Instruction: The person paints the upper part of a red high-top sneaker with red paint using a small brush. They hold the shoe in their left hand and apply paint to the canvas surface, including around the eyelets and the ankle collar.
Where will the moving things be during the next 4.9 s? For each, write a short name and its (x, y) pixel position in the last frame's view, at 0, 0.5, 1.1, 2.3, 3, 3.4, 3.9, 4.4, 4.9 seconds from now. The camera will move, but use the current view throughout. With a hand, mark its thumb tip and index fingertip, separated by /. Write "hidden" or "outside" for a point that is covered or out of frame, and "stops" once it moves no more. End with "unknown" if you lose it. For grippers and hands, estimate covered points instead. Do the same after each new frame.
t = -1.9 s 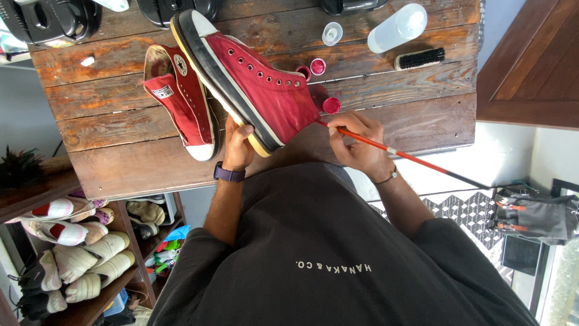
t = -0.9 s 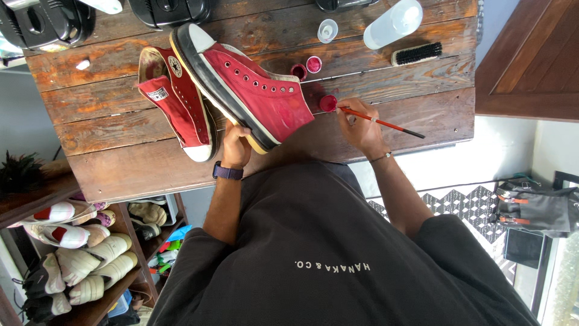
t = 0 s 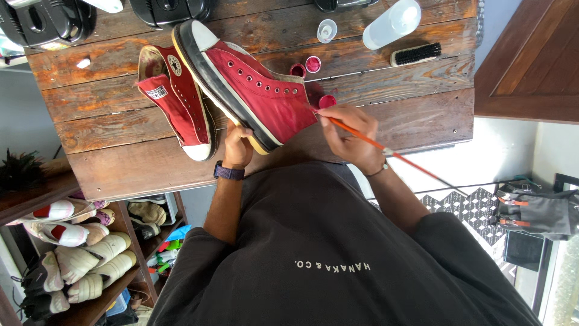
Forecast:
long orange paintbrush: (389, 151) (385, 149) (381, 148) (374, 120) (383, 129) (390, 153) (373, 156) (363, 155) (361, 157)
left hand: (246, 131)/(243, 103) (246, 133)/(245, 109) (245, 133)/(243, 107) (232, 129)/(240, 107) (232, 127)/(241, 105) (236, 126)/(245, 108) stops
right hand: (322, 116)/(318, 113) (315, 118)/(312, 119) (312, 112)/(306, 113) (337, 108)/(333, 104) (342, 115)/(338, 114) (322, 121)/(318, 119) (302, 126)/(298, 126) (296, 121)/(290, 121) (297, 120)/(291, 120)

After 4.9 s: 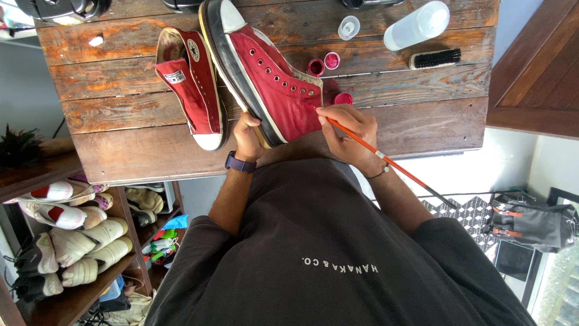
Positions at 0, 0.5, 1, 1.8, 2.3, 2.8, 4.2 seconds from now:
red high-top sneaker with black-taped sole: (260, 78) (261, 78) (261, 79) (264, 80) (264, 80) (262, 79) (286, 107)
long orange paintbrush: (385, 158) (387, 157) (390, 151) (386, 158) (407, 138) (427, 115) (410, 99)
left hand: (255, 119)/(263, 97) (255, 120)/(261, 98) (255, 120)/(262, 100) (256, 122)/(262, 103) (258, 122)/(263, 101) (251, 121)/(257, 107) (279, 148)/(283, 120)
right hand: (321, 116)/(316, 115) (325, 117)/(319, 118) (329, 112)/(321, 112) (320, 117)/(315, 116) (328, 117)/(324, 119) (348, 114)/(350, 112) (376, 98)/(379, 98)

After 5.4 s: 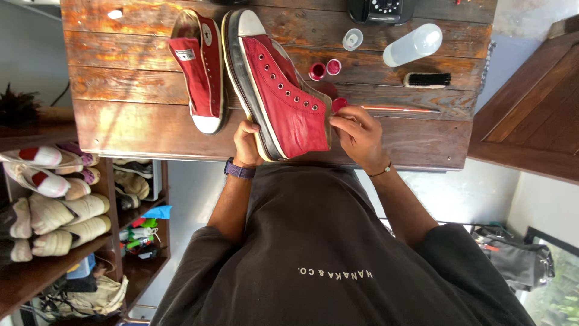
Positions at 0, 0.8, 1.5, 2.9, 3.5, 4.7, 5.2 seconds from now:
red high-top sneaker with black-taped sole: (276, 91) (217, 88) (301, 81) (297, 110) (301, 114) (300, 120) (302, 115)
left hand: (253, 125)/(267, 108) (188, 81)/(256, 115) (260, 63)/(286, 39) (304, 134)/(268, 108) (307, 145)/(277, 124) (303, 153)/(278, 137) (299, 144)/(274, 125)
right hand: (335, 117)/(328, 121) (235, 85)/(240, 91) (311, 88)/(312, 92) (338, 87)/(332, 91) (325, 77)/(326, 87) (329, 80)/(330, 94) (336, 82)/(337, 88)

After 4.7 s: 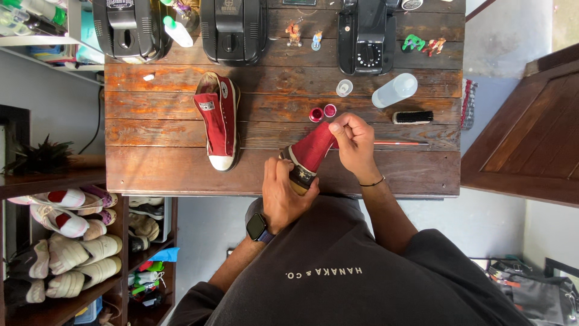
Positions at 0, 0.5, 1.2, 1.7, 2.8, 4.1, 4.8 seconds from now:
red high-top sneaker with black-taped sole: (309, 154) (311, 150) (315, 149) (309, 146) (314, 145) (321, 149) (326, 155)
long orange paintbrush: (386, 142) (386, 142) (385, 144) (394, 141) (400, 144) (437, 194) (438, 171)
left hand: (314, 182)/(292, 169) (311, 174)/(289, 159) (308, 168)/(289, 145) (303, 164)/(283, 142) (308, 162)/(288, 141) (328, 180)/(306, 159) (315, 172)/(311, 146)
right hand: (332, 121)/(333, 132) (338, 122)/(339, 127) (377, 137)/(368, 144) (376, 137)/(374, 139) (365, 141)/(364, 141) (349, 168)/(347, 167) (352, 163)/(350, 165)

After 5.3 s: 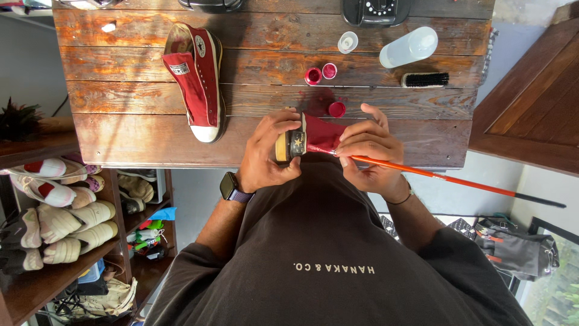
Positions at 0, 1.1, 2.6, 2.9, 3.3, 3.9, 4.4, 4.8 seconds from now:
long orange paintbrush: (439, 177) (438, 180) (444, 151) (444, 136) (444, 137) (442, 150) (445, 151) (450, 148)
left hand: (301, 156)/(301, 125) (301, 156)/(302, 125) (305, 163)/(306, 134) (305, 164)/(306, 135) (305, 164)/(307, 136) (301, 162)/(302, 133) stops
right hand: (340, 155)/(336, 157) (338, 157)/(337, 160) (346, 150)/(342, 151) (347, 145)/(343, 147) (345, 146)/(342, 148) (347, 150)/(342, 152) (347, 149)/(342, 150) (356, 143)/(353, 147)

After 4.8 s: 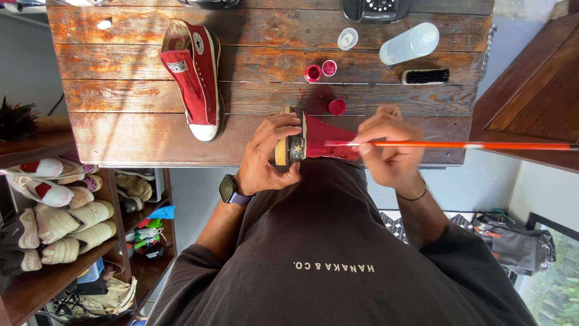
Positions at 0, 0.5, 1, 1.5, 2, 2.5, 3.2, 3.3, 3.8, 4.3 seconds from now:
red high-top sneaker with black-taped sole: (315, 139) (299, 125) (299, 122) (298, 121) (300, 120) (303, 124) (303, 125) (303, 124) (309, 126) (311, 126)
long orange paintbrush: (454, 145) (425, 125) (391, 124) (406, 130) (459, 144) (443, 166) (444, 166) (440, 175) stops
left hand: (301, 160)/(300, 131) (302, 155)/(273, 134) (304, 153)/(271, 133) (302, 150)/(271, 133) (312, 150)/(278, 136) (318, 161)/(286, 142) (319, 163)/(288, 147) (319, 163)/(288, 146) (328, 163)/(297, 149) (330, 164)/(300, 151)
right hand: (358, 141)/(355, 145) (371, 111)/(372, 111) (350, 113)/(350, 112) (361, 117)/(361, 116) (369, 130)/(367, 123) (343, 134)/(344, 130) (344, 133)/(344, 132) (338, 142)/(338, 140) stops

